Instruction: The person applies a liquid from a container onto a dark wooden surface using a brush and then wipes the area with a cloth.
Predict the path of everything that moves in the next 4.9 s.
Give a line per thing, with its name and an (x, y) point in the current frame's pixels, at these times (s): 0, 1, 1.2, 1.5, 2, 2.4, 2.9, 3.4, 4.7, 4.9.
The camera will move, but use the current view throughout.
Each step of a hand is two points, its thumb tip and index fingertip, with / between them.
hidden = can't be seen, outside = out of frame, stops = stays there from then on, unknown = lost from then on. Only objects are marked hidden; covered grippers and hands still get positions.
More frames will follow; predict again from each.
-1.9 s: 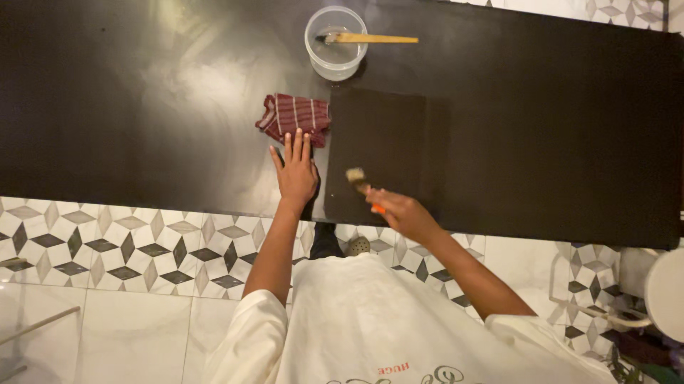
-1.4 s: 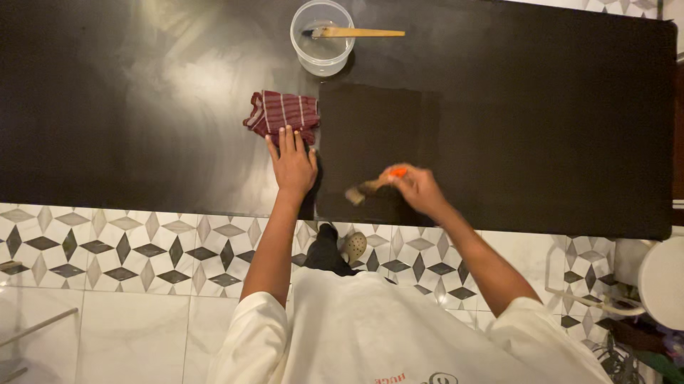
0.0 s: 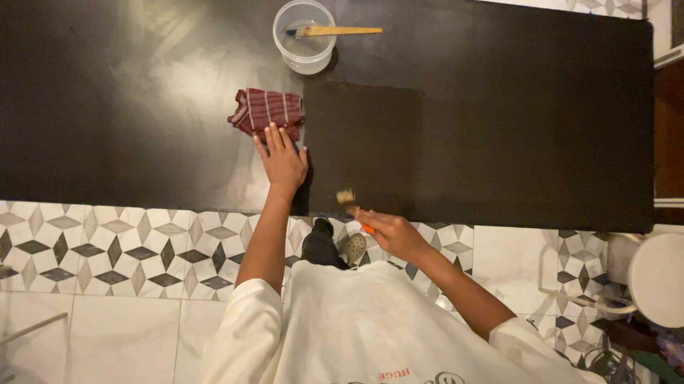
paintbrush with orange-tipped handle: (356, 212) (366, 95) (363, 108) (364, 173) (377, 189) (379, 113) (368, 129) (374, 207) (363, 158) (359, 193)
left hand: (304, 149)/(279, 129) (306, 152)/(280, 138) (306, 154)/(277, 135) (314, 157)/(292, 135) (344, 180)/(337, 156) (343, 177)/(334, 152) (343, 177)/(335, 151) (344, 186)/(338, 161) (341, 173)/(336, 147) (341, 184)/(337, 158)
right hand: (365, 229)/(356, 214) (372, 102)/(372, 90) (371, 126)/(362, 113) (376, 194)/(367, 178) (387, 185)/(382, 182) (387, 110)/(387, 103) (379, 150)/(370, 136) (381, 217)/(376, 203) (371, 181)/(364, 166) (364, 212)/(361, 199)

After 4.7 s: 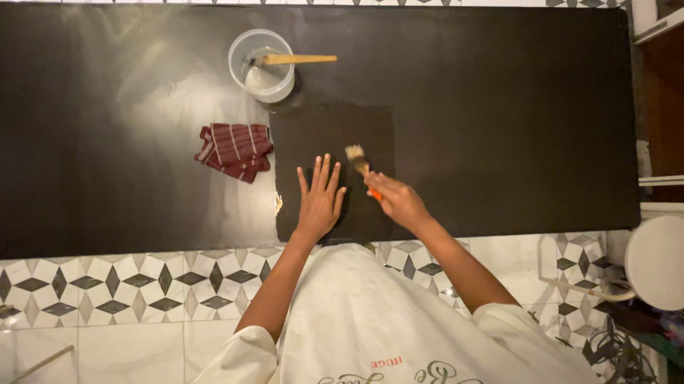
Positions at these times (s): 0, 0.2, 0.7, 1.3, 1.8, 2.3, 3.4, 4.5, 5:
paintbrush with orange-tipped handle: (364, 172) (363, 207) (383, 211) (372, 202) (377, 190) (382, 171) (376, 141) (383, 114) (380, 141)
left hand: (343, 189)/(336, 163) (345, 199)/(338, 174) (352, 220)/(345, 194) (377, 200)/(376, 192) (380, 193)/(378, 185) (388, 174)/(381, 162) (368, 159)/(378, 146) (384, 113)/(382, 101) (374, 156)/(383, 142)
right hand: (374, 194)/(366, 179) (371, 226)/(367, 213) (394, 207)/(392, 201) (408, 177)/(412, 158) (405, 170)/(412, 145) stops

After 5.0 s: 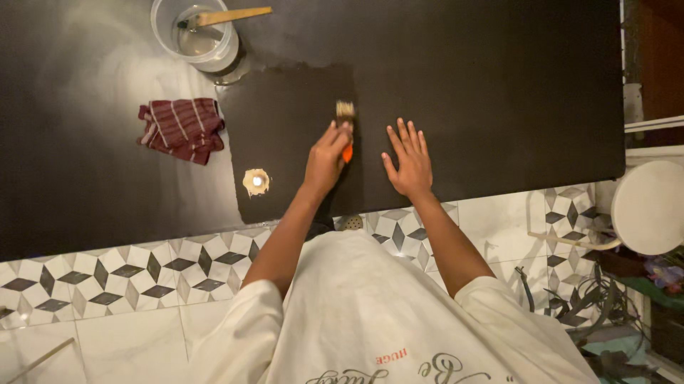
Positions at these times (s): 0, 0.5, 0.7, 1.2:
paintbrush with orange-tipped handle: (346, 129) (350, 210) (346, 180) (337, 96)
left hand: (342, 147)/(350, 131) (352, 218)/(349, 210) (349, 178)/(342, 174) (338, 91)/(333, 84)

